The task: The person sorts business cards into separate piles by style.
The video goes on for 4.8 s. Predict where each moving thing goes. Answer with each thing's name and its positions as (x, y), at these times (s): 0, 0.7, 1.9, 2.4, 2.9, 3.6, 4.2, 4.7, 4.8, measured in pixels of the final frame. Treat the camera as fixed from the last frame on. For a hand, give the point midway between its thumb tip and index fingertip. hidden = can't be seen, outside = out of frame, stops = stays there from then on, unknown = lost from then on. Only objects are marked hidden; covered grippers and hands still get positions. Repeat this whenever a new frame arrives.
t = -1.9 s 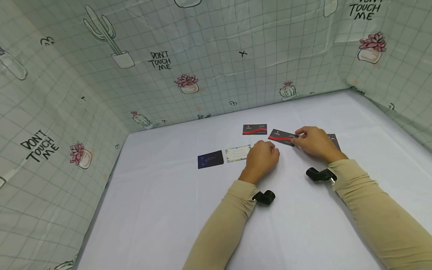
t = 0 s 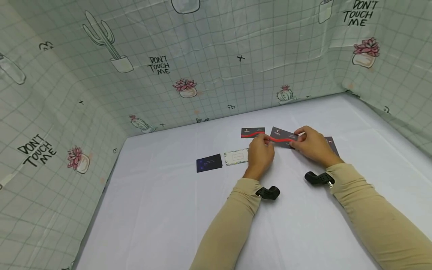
gray business card with red wave: (283, 137) (281, 136) (273, 148) (270, 149) (268, 149) stops
left hand: (271, 140) (270, 136) (261, 151) (258, 152) (258, 152) (256, 154) (257, 154) (270, 157) (275, 158)
right hand: (292, 138) (291, 134) (284, 144) (282, 144) (281, 146) (280, 147) (281, 148) (287, 144) (293, 142)

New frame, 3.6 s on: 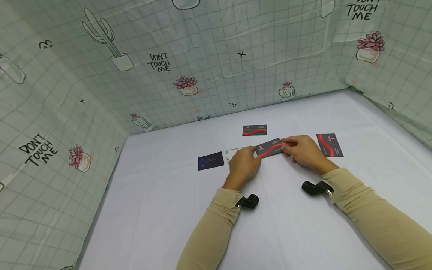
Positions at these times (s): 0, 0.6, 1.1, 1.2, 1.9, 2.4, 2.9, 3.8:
left hand: (258, 151) (259, 152) (272, 154) (277, 156) (303, 162) (316, 160) (324, 157) (321, 156)
right hand: (282, 144) (283, 146) (290, 142) (295, 140) (323, 131) (333, 133) stops

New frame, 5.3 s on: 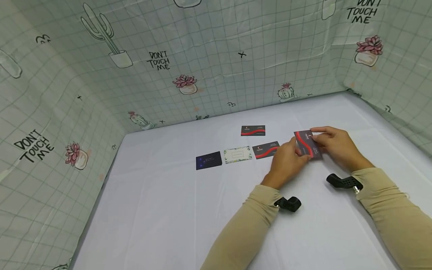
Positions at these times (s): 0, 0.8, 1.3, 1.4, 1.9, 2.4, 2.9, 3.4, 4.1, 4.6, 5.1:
gray business card with red wave: (307, 145) (298, 144) (292, 150) (291, 151) (285, 153) (281, 147) (280, 142) (278, 143) (270, 139) (268, 142) (268, 145)
left hand: (304, 150) (289, 140) (284, 142) (284, 144) (280, 146) (275, 142) (271, 140) (267, 144) (256, 140) (257, 145) (257, 150)
right hand: (312, 132) (301, 137) (293, 142) (292, 144) (288, 146) (287, 145) (290, 139) (291, 138) (281, 131) (282, 135) (281, 138)

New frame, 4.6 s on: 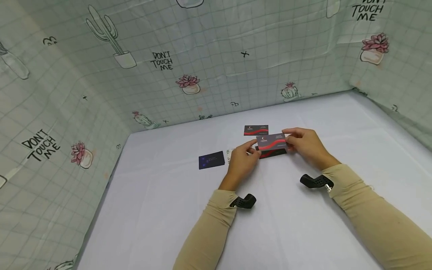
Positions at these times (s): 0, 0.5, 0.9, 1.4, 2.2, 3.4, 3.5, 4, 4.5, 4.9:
left hand: (259, 145) (260, 149) (260, 153) (260, 153) (261, 153) (246, 137) (246, 138) (245, 138) (246, 139) (246, 133)
right hand: (285, 135) (284, 137) (284, 141) (285, 140) (286, 140) (274, 125) (273, 125) (268, 128) stops

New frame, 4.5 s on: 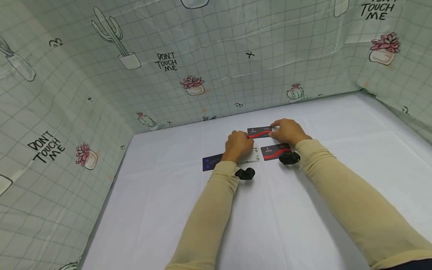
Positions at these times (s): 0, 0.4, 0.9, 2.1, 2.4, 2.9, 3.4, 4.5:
gray business card with red wave: (260, 132) (261, 132) (261, 132) (264, 131) (264, 132) (267, 136) (273, 141) (277, 151)
left hand: (251, 141) (250, 135) (251, 135) (252, 129) (253, 131) (256, 136) (260, 141) (264, 155)
right hand: (272, 130) (272, 130) (273, 131) (276, 126) (277, 127) (280, 130) (286, 134) (290, 142)

